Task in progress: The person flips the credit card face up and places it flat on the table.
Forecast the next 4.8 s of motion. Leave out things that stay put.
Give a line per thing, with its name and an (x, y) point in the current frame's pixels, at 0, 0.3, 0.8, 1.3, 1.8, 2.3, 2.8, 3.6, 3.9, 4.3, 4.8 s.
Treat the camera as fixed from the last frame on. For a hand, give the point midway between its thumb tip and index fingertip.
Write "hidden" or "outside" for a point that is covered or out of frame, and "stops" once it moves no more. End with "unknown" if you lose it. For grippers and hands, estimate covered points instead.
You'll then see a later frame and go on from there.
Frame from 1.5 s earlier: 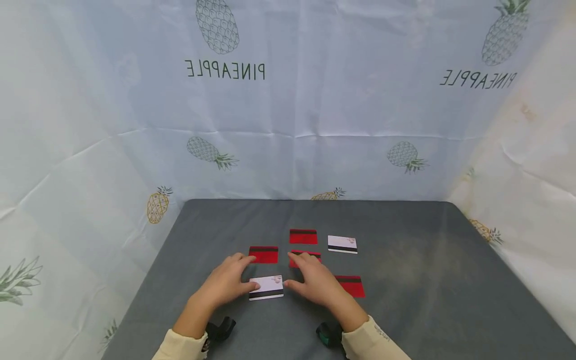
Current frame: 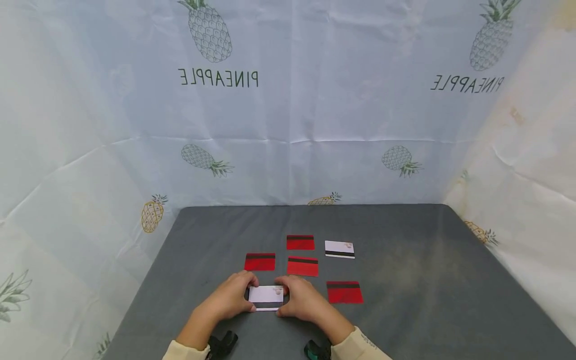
white floral card: (266, 297) (269, 294) (274, 284) (277, 286) (278, 282) (274, 280) (272, 285) (264, 289) stops
left hand: (255, 304) (258, 302) (262, 290) (272, 293) (275, 293) (279, 295) (267, 292) (257, 298) stops
right hand: (275, 302) (277, 298) (279, 288) (274, 290) (273, 289) (270, 286) (277, 291) (272, 296) (272, 294) (272, 294) (293, 286)

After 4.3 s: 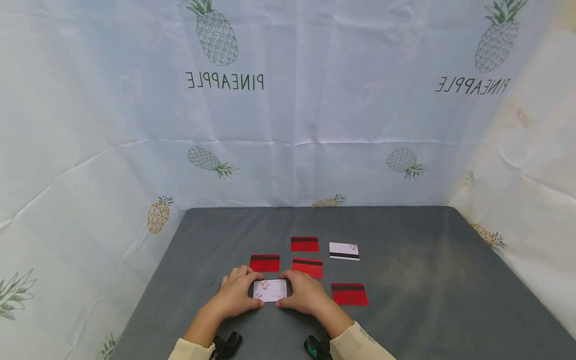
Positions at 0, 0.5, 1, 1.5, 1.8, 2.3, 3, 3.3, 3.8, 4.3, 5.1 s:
red VIP card: (350, 294) (350, 294) (350, 294) (351, 294) (347, 294) (345, 294) (345, 291) (342, 287) (342, 290) (338, 286) (342, 284)
left hand: (262, 296) (262, 296) (266, 292) (304, 286) (331, 295) (334, 300) (334, 296) (334, 293) (339, 294) stops
right hand: (277, 295) (298, 287) (353, 294) (361, 300) (357, 300) (354, 297) (354, 295) (353, 291) (340, 294) (340, 289) (344, 286)

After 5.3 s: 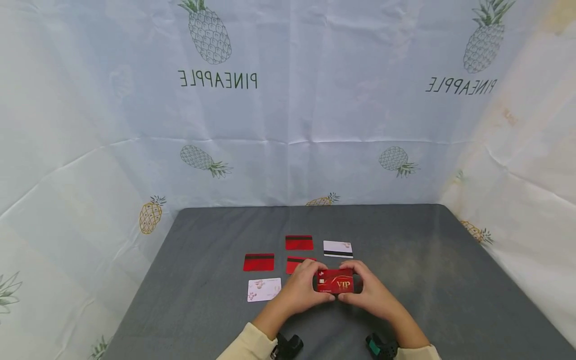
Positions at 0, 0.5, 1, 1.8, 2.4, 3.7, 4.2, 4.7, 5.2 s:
red VIP card: (335, 281) (336, 283) (336, 288) (336, 289) (332, 293) stops
left hand: (332, 288) (331, 290) (327, 293) (327, 295) (315, 279) (294, 269) (293, 269) (293, 271) (298, 268)
right hand: (340, 285) (342, 289) (344, 293) (344, 294) (341, 291) (311, 271) (310, 271) (312, 267) (306, 267)

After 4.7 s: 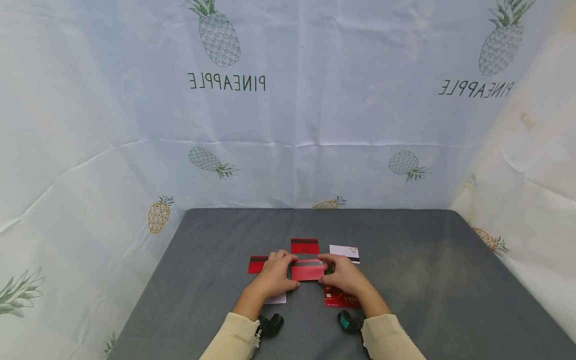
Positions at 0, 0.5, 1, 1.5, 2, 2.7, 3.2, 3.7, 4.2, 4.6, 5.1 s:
left hand: (299, 274) (304, 272) (307, 273) (306, 272) (310, 274) (299, 273) (297, 272) (296, 277) (296, 278) (295, 277) (269, 265)
right hand: (318, 272) (312, 271) (307, 272) (308, 269) (306, 267) (311, 272) (313, 272) (314, 277) stops

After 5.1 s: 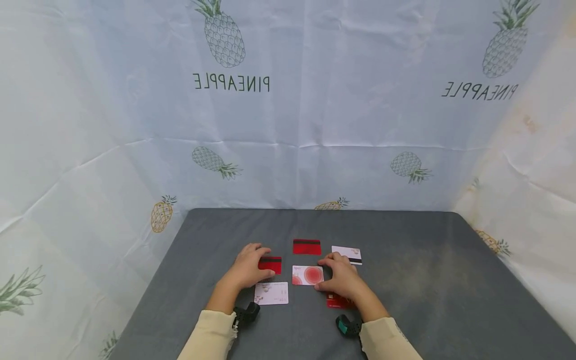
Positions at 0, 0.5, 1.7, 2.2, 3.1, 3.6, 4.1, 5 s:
left hand: (271, 265) (254, 265) (259, 269) (260, 268) (266, 266) (269, 267) stops
right hand: (316, 278) (314, 277) (277, 269) (277, 269) (274, 266) (271, 266) (272, 263) (272, 259)

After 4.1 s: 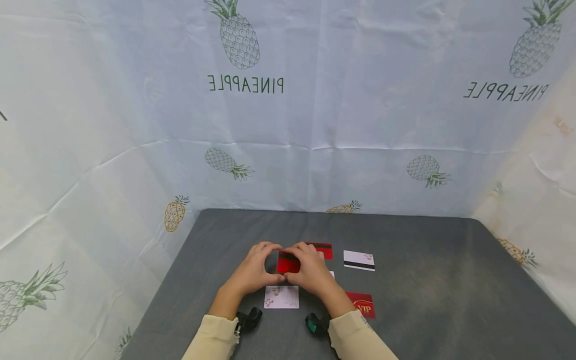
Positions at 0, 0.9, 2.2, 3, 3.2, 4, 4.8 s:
left hand: (282, 267) (283, 269) (274, 269) (275, 273) (275, 272) (275, 272) (296, 255)
right hand: (283, 266) (283, 263) (289, 270) (290, 273) (290, 273) (292, 272) (328, 253)

